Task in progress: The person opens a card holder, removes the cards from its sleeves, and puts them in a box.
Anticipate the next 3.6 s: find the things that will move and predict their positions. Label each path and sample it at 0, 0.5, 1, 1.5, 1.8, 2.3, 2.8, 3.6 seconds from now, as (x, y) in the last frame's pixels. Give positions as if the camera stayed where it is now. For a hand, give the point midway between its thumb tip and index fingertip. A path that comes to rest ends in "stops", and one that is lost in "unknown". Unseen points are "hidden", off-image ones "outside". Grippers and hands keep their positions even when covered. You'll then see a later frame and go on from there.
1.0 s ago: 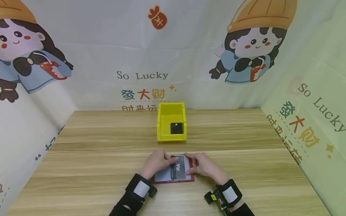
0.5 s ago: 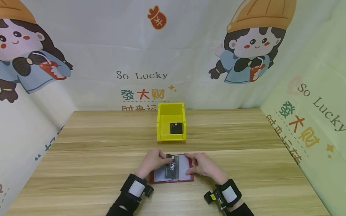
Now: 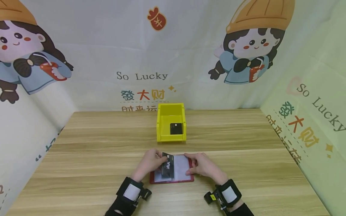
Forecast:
black VIP card: (168, 166) (165, 162) (168, 146) (172, 133) (174, 128) stops
left hand: (162, 157) (159, 152) (162, 140) (166, 128) (168, 125) (168, 124) (170, 127) (174, 130)

